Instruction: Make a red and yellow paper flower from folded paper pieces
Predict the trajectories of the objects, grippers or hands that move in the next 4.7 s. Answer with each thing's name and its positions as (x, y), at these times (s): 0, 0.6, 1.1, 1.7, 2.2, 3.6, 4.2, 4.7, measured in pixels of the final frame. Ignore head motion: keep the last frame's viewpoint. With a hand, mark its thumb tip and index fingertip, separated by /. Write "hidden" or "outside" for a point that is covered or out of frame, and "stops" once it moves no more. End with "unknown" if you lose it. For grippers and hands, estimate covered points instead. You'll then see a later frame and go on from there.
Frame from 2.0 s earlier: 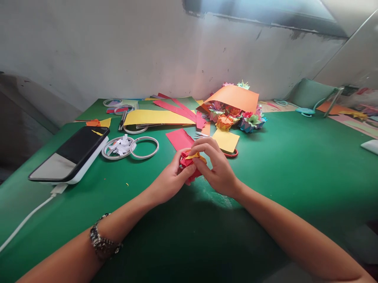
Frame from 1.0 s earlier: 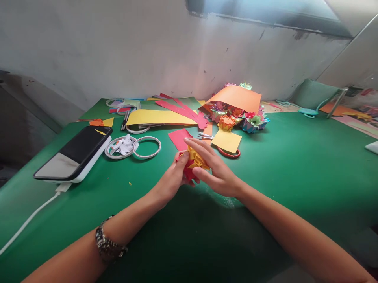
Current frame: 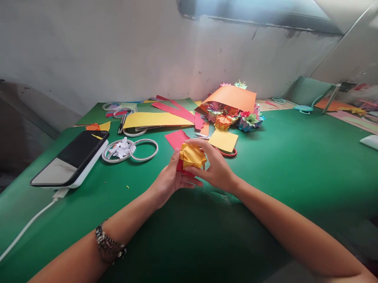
red and yellow folded paper flower: (192, 158) (191, 160) (186, 160) (184, 159) (189, 153) (179, 155) (180, 155) (182, 155)
left hand: (179, 147)/(200, 161) (179, 147)/(198, 154) (174, 145)/(196, 150) (170, 146)/(190, 152) (185, 147)/(193, 145) (198, 163)/(188, 157) (183, 151)/(195, 152) (182, 150)/(199, 152)
right hand: (184, 167)/(185, 145) (182, 172)/(190, 153) (196, 169)/(178, 144) (192, 163)/(182, 156) (196, 152)/(186, 144) (197, 161)/(180, 146) (190, 167)/(180, 160) (190, 167)/(181, 168)

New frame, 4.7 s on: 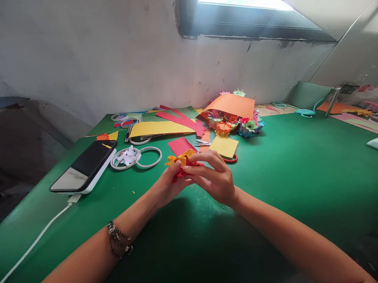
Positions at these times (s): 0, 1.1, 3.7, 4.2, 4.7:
red and yellow folded paper flower: (182, 162) (182, 165) (193, 161) (192, 162) (183, 150)
left hand: (182, 158)/(198, 159) (193, 168)/(193, 164) unknown
right hand: (190, 173)/(181, 174) (193, 168)/(193, 167) (190, 173)/(188, 149) (189, 174)/(187, 150) (183, 156)/(179, 142)

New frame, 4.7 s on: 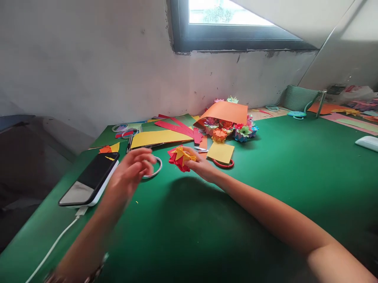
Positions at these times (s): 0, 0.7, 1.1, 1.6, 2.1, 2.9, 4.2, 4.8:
red and yellow folded paper flower: (182, 159) (187, 168) (188, 168) (186, 174) (183, 173) (185, 177) (187, 172) (184, 172)
right hand: (182, 166)/(178, 152) (185, 177)/(179, 155) (185, 179)/(181, 157) (183, 185)/(179, 162) (185, 168)/(184, 169) (185, 167)/(189, 171) (193, 161)/(188, 159) (191, 168)/(184, 166)

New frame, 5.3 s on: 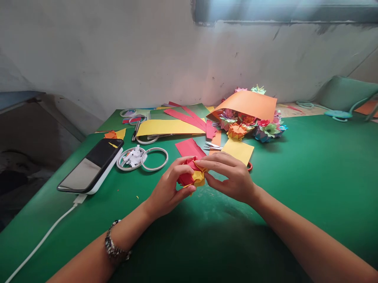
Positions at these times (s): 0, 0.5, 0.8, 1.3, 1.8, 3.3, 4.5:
red and yellow folded paper flower: (193, 174) (193, 174) (194, 175) (193, 179) (191, 187) (192, 194) (194, 194)
left hand: (196, 189)/(196, 174) (194, 182)/(200, 174) (193, 181)/(199, 173) (195, 190)/(200, 179) (189, 189)/(190, 167) (192, 198)/(193, 173) (197, 196)/(196, 170)
right hand: (203, 171)/(196, 168) (204, 172)/(200, 176) (204, 173)/(197, 170) (208, 170)/(196, 175) (201, 181)/(195, 181) (200, 185)/(202, 182) (199, 175)/(200, 174)

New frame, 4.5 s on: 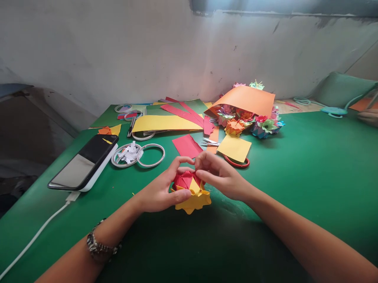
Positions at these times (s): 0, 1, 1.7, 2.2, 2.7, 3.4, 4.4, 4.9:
red and yellow folded paper flower: (191, 190) (185, 178) (183, 176) (183, 178) (185, 175) (185, 180) (186, 172) (185, 179)
left hand: (194, 192)/(193, 166) (190, 191)/(192, 156) (188, 184)/(189, 161) (190, 181)/(196, 167) (185, 168)/(193, 165) (187, 173)/(198, 172) (192, 185)/(189, 150) (187, 171)/(192, 163)
right hand: (196, 171)/(197, 170) (197, 188)/(193, 191) (192, 193)/(191, 199) (193, 184)/(192, 189) (194, 177)/(194, 178) (191, 177)/(197, 172) (197, 169)/(198, 173) (196, 171)/(198, 173)

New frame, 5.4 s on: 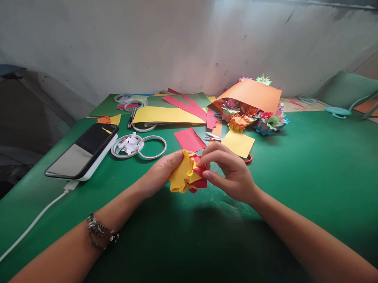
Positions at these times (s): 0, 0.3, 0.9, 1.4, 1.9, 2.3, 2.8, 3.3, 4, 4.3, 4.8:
red and yellow folded paper flower: (188, 172) (187, 172) (187, 173) (196, 158) (194, 165) (193, 165) (196, 163) (194, 161) (190, 162) stops
left hand: (189, 150)/(195, 161) (191, 147)/(194, 163) (191, 149)/(197, 159) (189, 152)/(191, 141) (200, 174)/(197, 147) (195, 168)/(198, 145) (194, 159)/(197, 141) (191, 155)/(194, 139) (195, 158)/(190, 138) (201, 175)/(184, 131) (203, 179)/(189, 131)
right hand: (201, 172)/(198, 170) (201, 178)/(197, 173) (202, 192)/(197, 171) (195, 168)/(202, 149) (201, 173)/(205, 145) (194, 180)/(192, 151) (197, 168)/(196, 153) (196, 172)/(199, 151) (198, 173)/(190, 174) (207, 180)/(206, 152) (207, 153)/(202, 144)

